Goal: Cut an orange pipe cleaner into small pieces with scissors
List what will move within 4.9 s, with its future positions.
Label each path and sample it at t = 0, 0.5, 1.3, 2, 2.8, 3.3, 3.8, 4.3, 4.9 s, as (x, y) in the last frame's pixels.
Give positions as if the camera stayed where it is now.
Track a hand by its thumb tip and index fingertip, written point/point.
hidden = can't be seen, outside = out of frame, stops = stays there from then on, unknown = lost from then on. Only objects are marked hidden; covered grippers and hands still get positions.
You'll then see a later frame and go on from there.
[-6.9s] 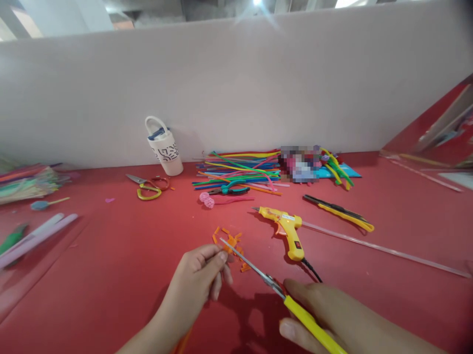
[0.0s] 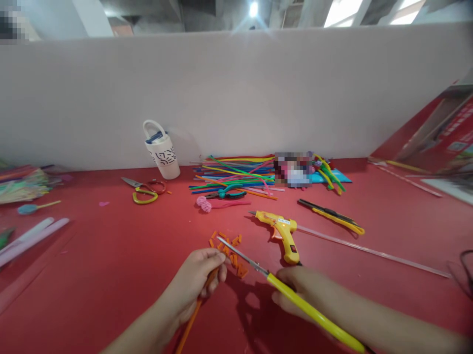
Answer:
large scissors with yellow and red handles: (274, 281) (256, 261) (248, 274) (253, 263) (280, 290) (282, 288) (276, 298) (274, 297) (273, 295)
long orange pipe cleaner bunch: (198, 305) (216, 313) (217, 308) (216, 305) (198, 303) (196, 301) (199, 304) (197, 307) (197, 308)
left hand: (226, 254)/(229, 268) (249, 283)/(255, 306) (244, 286)/(244, 302) (242, 278)/(242, 295) (226, 252)/(225, 271) (224, 250)/(224, 270) (229, 255)/(230, 273) stops
right hand: (277, 315)/(282, 316) (235, 282)/(250, 297) (245, 287)/(252, 287) (242, 276)/(258, 275) (274, 320)/(288, 320) (271, 305)/(291, 320) (269, 319)/(282, 322) (267, 314)/(281, 319) (268, 314)/(281, 328)

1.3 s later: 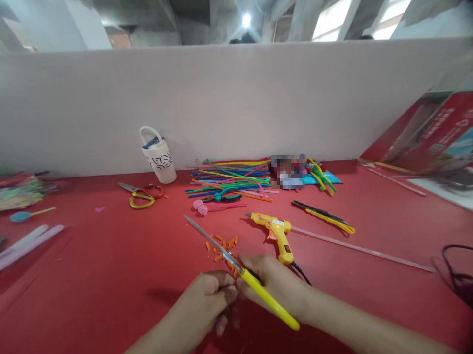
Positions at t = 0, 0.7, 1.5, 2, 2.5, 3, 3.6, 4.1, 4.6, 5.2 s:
large scissors with yellow and red handles: (244, 274) (249, 264) (275, 289) (277, 287) (272, 297) (270, 297) (268, 294) (268, 293) (270, 295) (272, 297)
long orange pipe cleaner bunch: (214, 310) (213, 306) (195, 304) (194, 302) (196, 305) (194, 308) (194, 309) (196, 307) (198, 307) (200, 311)
left hand: (240, 287)/(241, 303) (238, 279)/(239, 296) (222, 253)/(221, 273) (220, 252)/(220, 271) (225, 256)/(227, 274) (225, 255)/(226, 274) (225, 255)/(225, 271) (226, 253)/(223, 273) (228, 257)/(224, 276) (230, 259)/(226, 280)
right hand: (242, 287)/(249, 287) (239, 277)/(254, 275) (269, 318)/(283, 319) (266, 304)/(287, 318) (265, 319)/(278, 321) (263, 313)/(277, 318) (263, 313)/(277, 327) (258, 308)/(265, 319) unknown

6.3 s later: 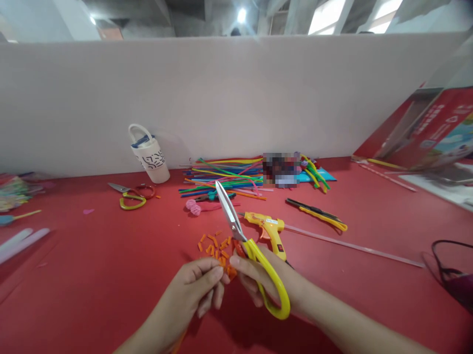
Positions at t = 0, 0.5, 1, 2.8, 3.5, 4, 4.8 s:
large scissors with yellow and red handles: (251, 251) (244, 262) (229, 284) (265, 294) (262, 294) (261, 294) (263, 267)
long orange pipe cleaner bunch: (202, 309) (205, 316) (205, 316) (191, 296) (187, 300) (186, 312) (190, 320)
left hand: (226, 269)/(229, 289) (231, 280)/(234, 298) (230, 286)/(229, 301) (210, 255)/(212, 278) (210, 257)/(213, 274) (215, 255)/(211, 274) (222, 262)/(223, 282)
right hand: (225, 261)/(240, 276) (221, 274)/(236, 291) (233, 294)/(237, 283) (260, 312)/(276, 316) (252, 305)/(268, 324) (253, 303)/(267, 322) (244, 286)/(268, 289)

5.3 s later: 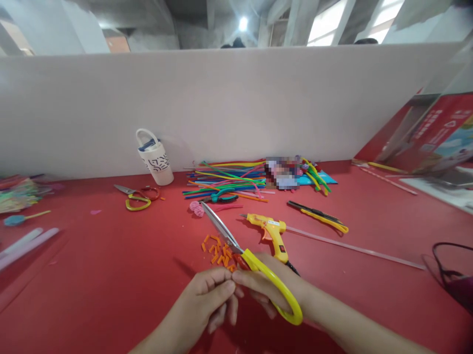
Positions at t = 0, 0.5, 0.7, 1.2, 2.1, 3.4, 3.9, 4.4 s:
large scissors with yellow and red handles: (249, 261) (246, 284) (253, 272) (254, 265) (270, 290) (262, 295) (264, 293) (264, 282)
long orange pipe cleaner bunch: (213, 310) (220, 308) (222, 308) (218, 306) (187, 278) (197, 286) (197, 288) (194, 296)
left hand: (237, 280)/(240, 298) (245, 290)/(244, 306) (241, 286)/(239, 305) (240, 280)/(236, 300) (203, 244)/(205, 257) (217, 254)/(222, 268) (218, 255)/(219, 272) (217, 254)/(220, 272)
right hand: (229, 274)/(245, 290) (245, 297)/(253, 293) (250, 285)/(252, 288) (242, 280)/(257, 279) (260, 306)/(278, 317) (256, 313)/(270, 323) (255, 305)/(266, 321) (257, 286)/(273, 302)

